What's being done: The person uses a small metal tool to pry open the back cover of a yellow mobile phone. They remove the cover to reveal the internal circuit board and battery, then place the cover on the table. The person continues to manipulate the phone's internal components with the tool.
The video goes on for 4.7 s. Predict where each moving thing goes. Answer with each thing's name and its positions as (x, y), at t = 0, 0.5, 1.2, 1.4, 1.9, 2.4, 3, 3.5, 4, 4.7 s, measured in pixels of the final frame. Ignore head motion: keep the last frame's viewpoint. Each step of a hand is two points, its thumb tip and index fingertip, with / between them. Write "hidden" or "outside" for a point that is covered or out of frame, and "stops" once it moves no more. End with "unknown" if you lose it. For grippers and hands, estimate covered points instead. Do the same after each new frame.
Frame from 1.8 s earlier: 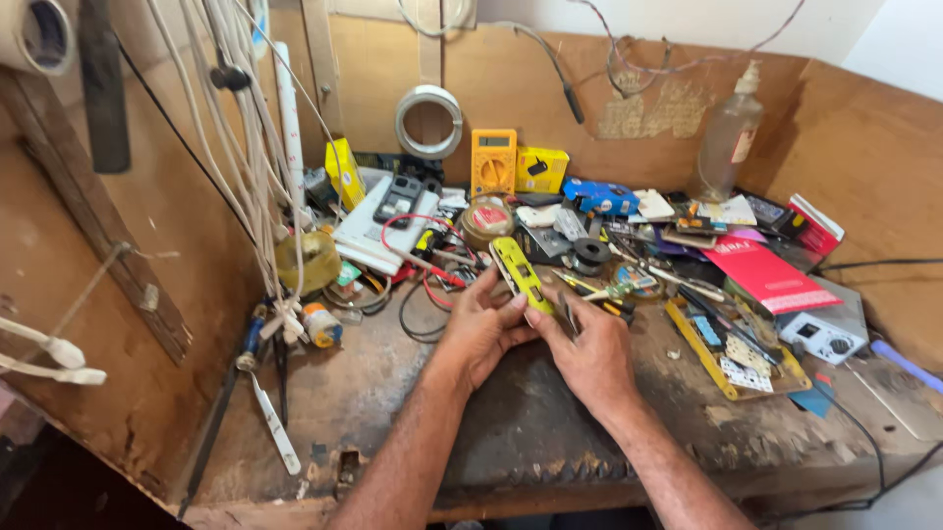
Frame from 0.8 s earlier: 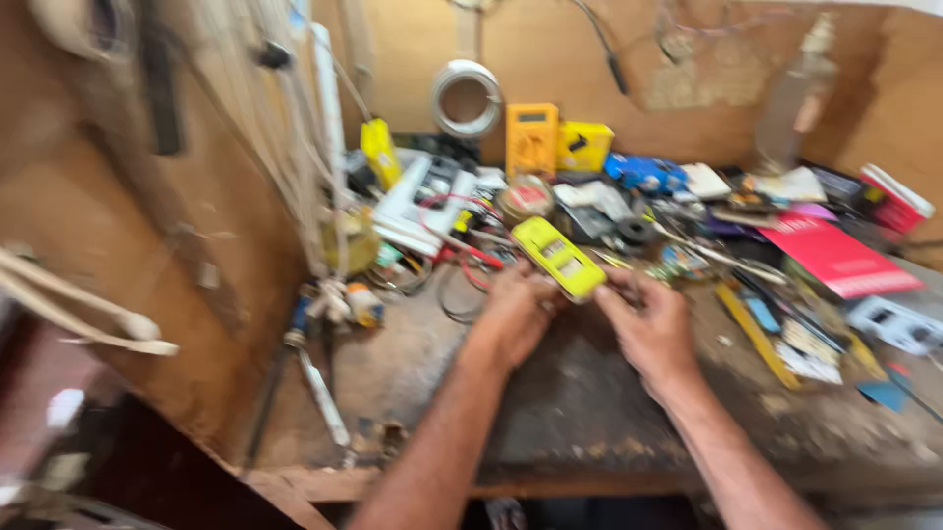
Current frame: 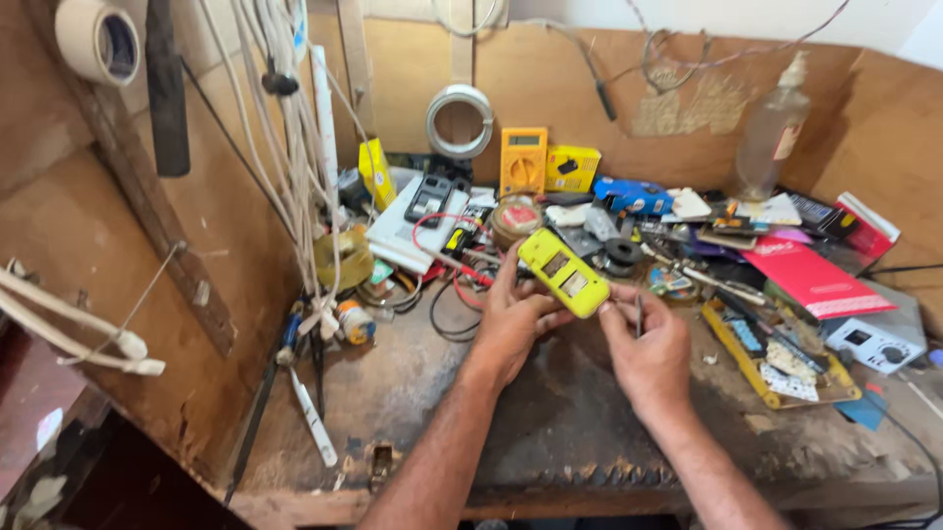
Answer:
yellow phone back cover: (563, 272) (548, 279) (551, 287) (552, 283) (545, 280) (541, 261) (554, 268) (554, 268) (553, 272) (565, 268)
small flat metal pry tool: (638, 312) (598, 321) (595, 297) (594, 291) (592, 275) (585, 301) (584, 300) (584, 296) (583, 298) (593, 285)
left hand: (554, 297)/(529, 235) (576, 288)/(531, 237) (578, 303)/(529, 241) (579, 301)/(530, 237) (575, 293)/(526, 229) (565, 294)/(518, 216) (580, 301)/(538, 223) (582, 304)/(539, 223) (574, 308)/(537, 225) (587, 310)/(549, 228)
right hand: (603, 301)/(604, 286) (587, 323)/(591, 299) (633, 275)/(600, 287) (583, 275)/(580, 273) (589, 275)/(580, 263) (580, 280)/(579, 267) (582, 280)/(576, 272) (582, 277)/(577, 274) (581, 284)/(578, 279) (590, 284)/(590, 273)

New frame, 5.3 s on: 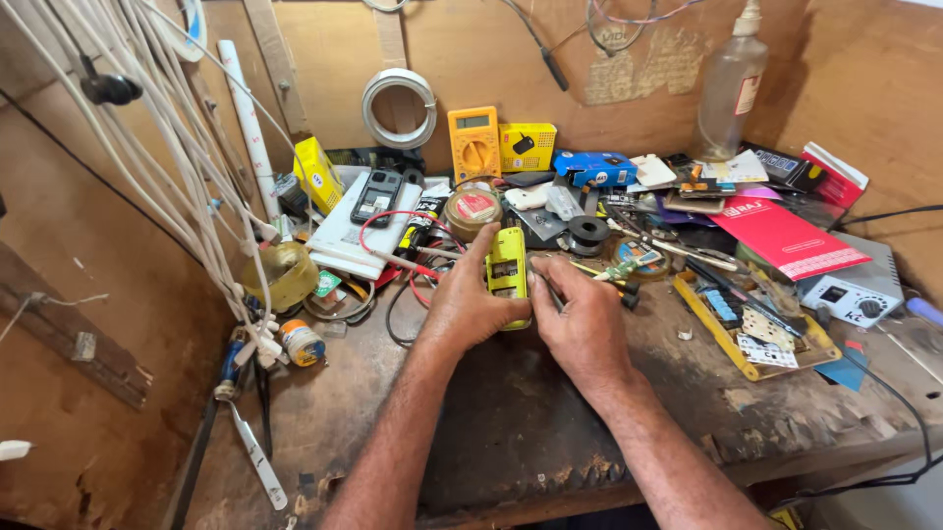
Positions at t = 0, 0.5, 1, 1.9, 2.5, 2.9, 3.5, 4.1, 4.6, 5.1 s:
small flat metal pry tool: (551, 291) (546, 289) (544, 283) (540, 280) (534, 276) (539, 270) (555, 278) (565, 266) (562, 292) (537, 290)
left hand: (526, 306)/(485, 219) (529, 310)/(495, 222) (526, 304)/(494, 221) (527, 310)/(494, 228) (529, 307)/(494, 227) (529, 305)/(491, 223) (519, 309)/(491, 213) (530, 279)/(480, 227) (512, 277)/(473, 236) (518, 282)/(485, 239)
right hand: (531, 280)/(532, 261) (538, 273)/(533, 272) (538, 263)/(534, 264) (534, 257)/(530, 259) (528, 259)/(530, 260) (531, 249)/(531, 253) (553, 251)/(548, 250) (550, 262)/(564, 263) (526, 285)/(525, 267) (536, 286)/(533, 281)

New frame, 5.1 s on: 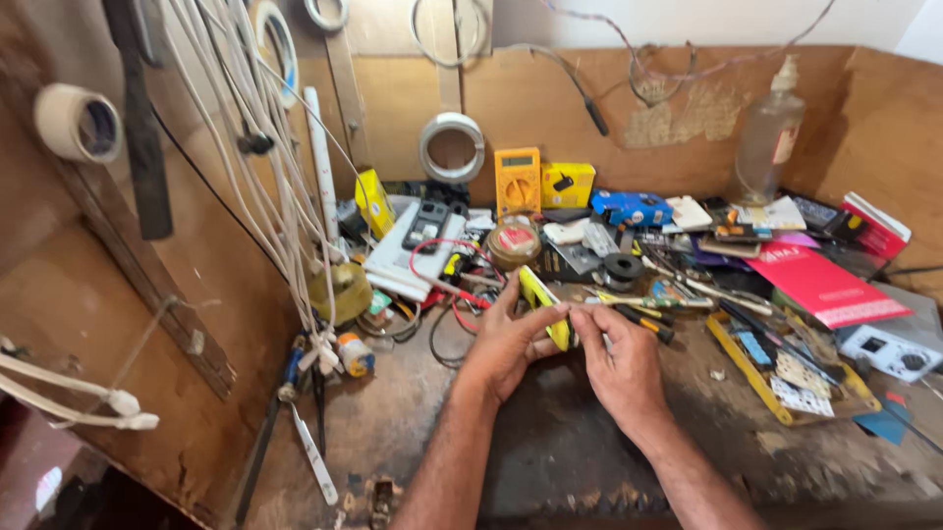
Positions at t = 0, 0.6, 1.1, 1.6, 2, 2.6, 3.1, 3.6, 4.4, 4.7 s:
white phone front housing: (550, 299) (557, 306) (563, 312) (573, 328) (575, 329) (572, 331) (575, 336) (572, 329) stops
small flat metal pry tool: (578, 321) hidden hidden (603, 353) (603, 353) (603, 353) (603, 353) (603, 353) (595, 334) (579, 308)
left hand: (560, 312)/(528, 270) (562, 304)/(533, 264) (566, 311)/(535, 263) (567, 315)/(542, 263) (573, 315)/(545, 263) (570, 316)/(552, 264) (571, 321)/(554, 268) (572, 319)/(538, 263) (572, 320)/(527, 254) (571, 323)/(529, 257)
right hand: (577, 318)/(573, 313) (576, 320)/(574, 321) (585, 311)/(573, 309) (560, 283)/(551, 261) (562, 290)/(548, 257) (556, 284)/(542, 266) (557, 282)/(548, 269) (579, 283)/(575, 277) (592, 306)/(597, 303) (580, 296)/(581, 281)

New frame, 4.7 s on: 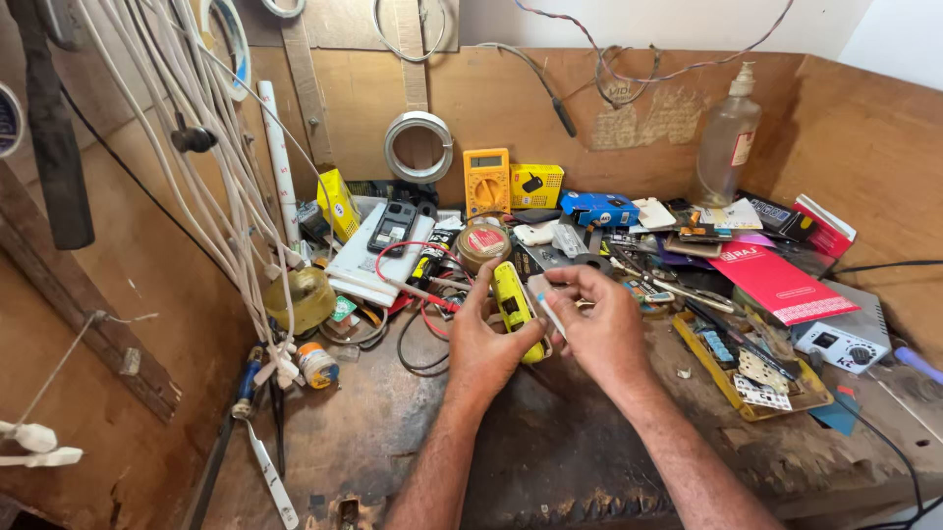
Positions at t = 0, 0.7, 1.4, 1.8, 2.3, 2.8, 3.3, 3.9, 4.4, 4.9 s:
yellow phone back cover: (516, 308) (523, 317) (521, 316) (522, 317) (519, 316) (530, 321) (515, 320) (497, 325) (474, 309) (489, 232)
white phone front housing: (538, 330) (546, 344) (548, 345) (549, 346) (550, 348) (555, 343) hidden hidden hidden hidden
small flat metal pry tool: (551, 312) (543, 295) (535, 291) (531, 285) (524, 284) (563, 300) (585, 324) hidden hidden hidden
left hand: (543, 327)/(499, 260) (546, 324)/(508, 269) (546, 325)/(510, 270) (548, 323)/(508, 270) (545, 324)/(503, 271) (554, 331)/(510, 270) (530, 320)/(502, 272) (484, 320)/(494, 281) (462, 295)/(447, 265) (509, 241)/(476, 222)
right hand: (551, 299)/(551, 283) (542, 292)/(543, 282) (535, 288)/(539, 282) (528, 284)/(534, 276) (524, 280)/(528, 276) (567, 300)/(569, 295) (574, 311)/(587, 297) (534, 348)/(556, 302) (542, 339)/(568, 302) (534, 341)/(561, 306)

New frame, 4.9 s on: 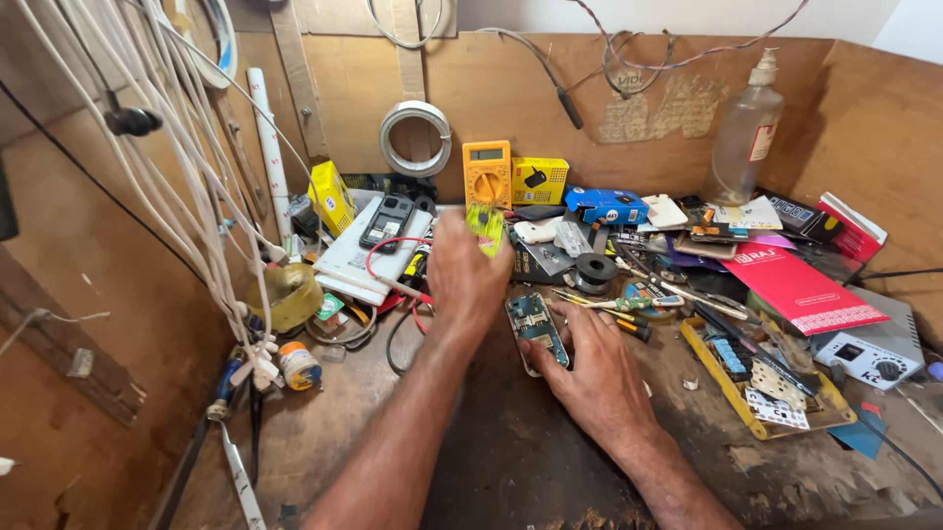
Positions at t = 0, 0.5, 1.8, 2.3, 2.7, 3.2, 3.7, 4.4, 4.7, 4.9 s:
phone circuit board with screen: (536, 331) (535, 337) (510, 307) (508, 301) (509, 305) (509, 306) (510, 312) (508, 305) (513, 298) (520, 306)
small flat metal pry tool: hidden (576, 327) (578, 342) (562, 308) (560, 322) (558, 326) (547, 323) (542, 331) (550, 320) (551, 320)
left hand: (503, 239)/(468, 218) (493, 242)/(473, 223) (523, 306)/(516, 296) (506, 310)/(510, 291) (505, 322)/(504, 289) (504, 326)/(501, 281) (510, 335)/(518, 295) (542, 337)/(528, 299) (535, 333)/(525, 304) (539, 330)/(518, 299)
right hand: (526, 347)/(557, 309) (593, 318)/(592, 304) (565, 341)/(585, 340) (564, 297)/(570, 297) (542, 306)/(549, 293) (541, 312)/(548, 298) (537, 332)/(536, 323) (547, 315)/(538, 310) (557, 305)/(550, 310) (554, 305)/(551, 312)

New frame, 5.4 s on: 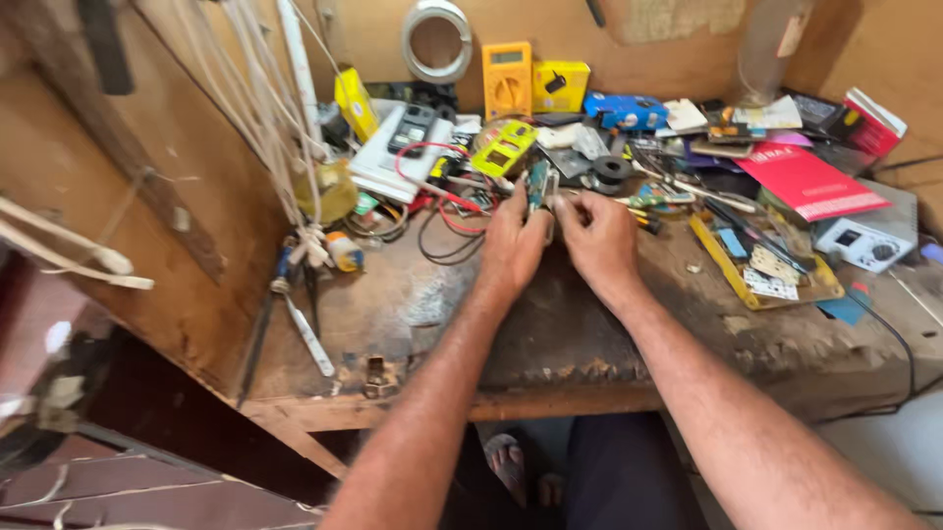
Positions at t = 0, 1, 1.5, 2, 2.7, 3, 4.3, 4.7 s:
phone circuit board with screen: (536, 188) (526, 194) (525, 190) (509, 191) (513, 194) (517, 203) (541, 210) (539, 213)
small flat metal pry tool: (561, 202) (560, 204) (564, 211) (568, 217) (573, 203) (573, 205) (581, 189) (589, 201)
left hand: (542, 206)/(531, 177) (526, 210)/(521, 182) (524, 211)/(520, 181) (507, 207)/(502, 176) (486, 188)/(520, 183) (491, 189)/(524, 185) (541, 214)/(525, 180) (530, 215)/(522, 182)
right hand: (558, 192)/(565, 194) (566, 190)/(571, 212) (567, 194)/(566, 205) (569, 198)/(567, 215) (574, 184)/(570, 200) (570, 185)/(568, 199) (580, 181)/(583, 193) (581, 195)/(592, 188)

